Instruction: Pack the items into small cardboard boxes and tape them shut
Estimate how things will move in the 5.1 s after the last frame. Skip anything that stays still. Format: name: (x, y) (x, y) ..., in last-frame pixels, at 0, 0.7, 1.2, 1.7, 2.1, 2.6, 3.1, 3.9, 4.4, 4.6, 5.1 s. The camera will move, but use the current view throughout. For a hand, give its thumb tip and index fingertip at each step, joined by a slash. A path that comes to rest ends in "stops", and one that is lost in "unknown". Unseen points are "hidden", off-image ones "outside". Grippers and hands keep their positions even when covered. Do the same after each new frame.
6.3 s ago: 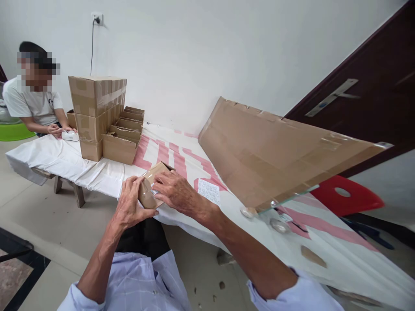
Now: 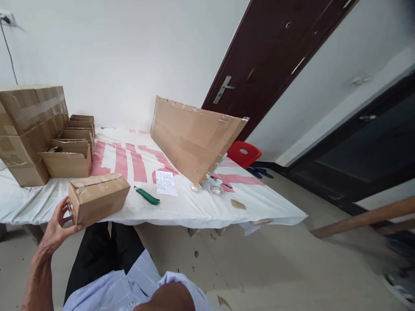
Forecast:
small cardboard box: (99, 198) (98, 204) (100, 205) (101, 205) (101, 203) (99, 207) (94, 210) (92, 216) stops
left hand: (81, 222)/(68, 196) (76, 230)/(67, 200) (83, 234)/(70, 201) (91, 233)/(82, 202) (90, 231)/(85, 205) (83, 235)/(70, 200) (81, 236)/(65, 202) (72, 234)/(65, 218) (68, 232)/(53, 227) (67, 232)/(58, 228) (71, 231)/(73, 212)

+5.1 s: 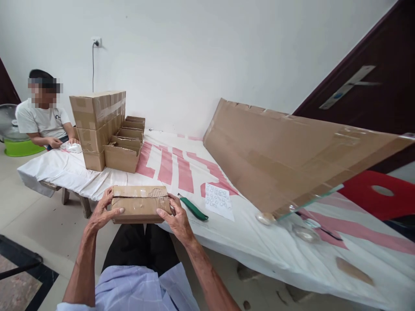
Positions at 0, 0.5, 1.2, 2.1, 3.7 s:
small cardboard box: (139, 204) (142, 204) (146, 203) (147, 207) (152, 208)
left hand: (124, 209)/(125, 194) (127, 204)/(129, 192) (133, 202)/(134, 193) (135, 213)/(132, 193) (139, 215)/(135, 194)
right hand: (158, 209)/(160, 200) (162, 204)/(165, 200) (168, 204)/(168, 204) (170, 205)/(167, 204) (151, 183)/(152, 187)

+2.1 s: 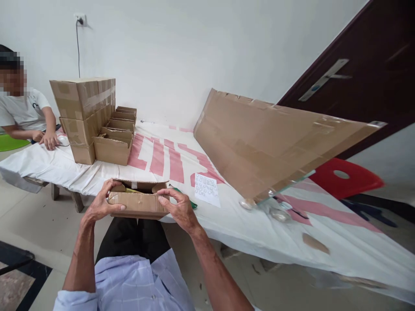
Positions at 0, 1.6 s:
right hand: (160, 196)/(157, 196) (141, 175)/(142, 180)

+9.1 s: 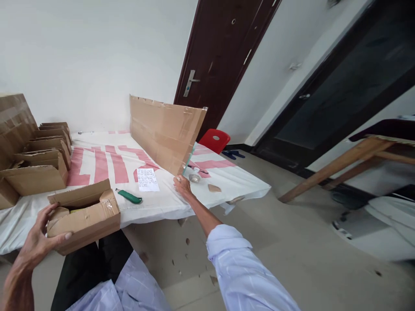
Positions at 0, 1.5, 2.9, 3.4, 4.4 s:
small cardboard box: (84, 217) (78, 206) stops
crumpled wad of clear tape: (177, 180) (112, 215) (89, 240) (129, 212) (166, 185)
left hand: (70, 227)/(58, 205) (101, 219)/(102, 211) (89, 231)/(100, 225) (102, 226)/(109, 224) (85, 215)/(81, 211)
right hand: (173, 178)/(173, 178) (114, 217)/(105, 200) (84, 246)/(83, 239) (90, 243)/(83, 241) (167, 179)/(168, 179)

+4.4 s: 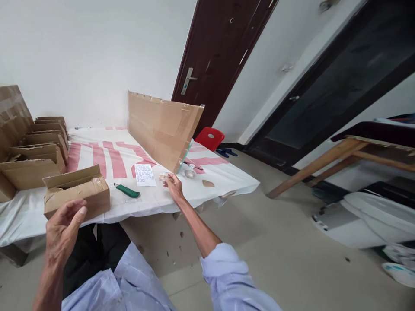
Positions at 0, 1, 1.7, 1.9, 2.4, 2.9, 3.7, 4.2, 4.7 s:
crumpled wad of clear tape: (163, 180) (119, 212) (118, 212) (120, 212) (121, 208) (122, 211) (117, 214) (122, 215) (151, 188)
left hand: (86, 206)/(82, 203) (111, 220)/(114, 221) (112, 223)/(113, 232) (110, 225)/(113, 234) (111, 225)/(115, 236) (114, 221)/(118, 225) (120, 224)/(121, 211) (116, 220)/(127, 209) (109, 219)/(105, 201)
right hand: (165, 173)/(165, 173) (121, 216)/(125, 206) (122, 215)/(124, 207) (122, 214)/(125, 206) (124, 209)/(129, 203) (124, 211)/(129, 206) (121, 212)/(120, 210) (114, 220)/(120, 213) (145, 189)/(149, 191)

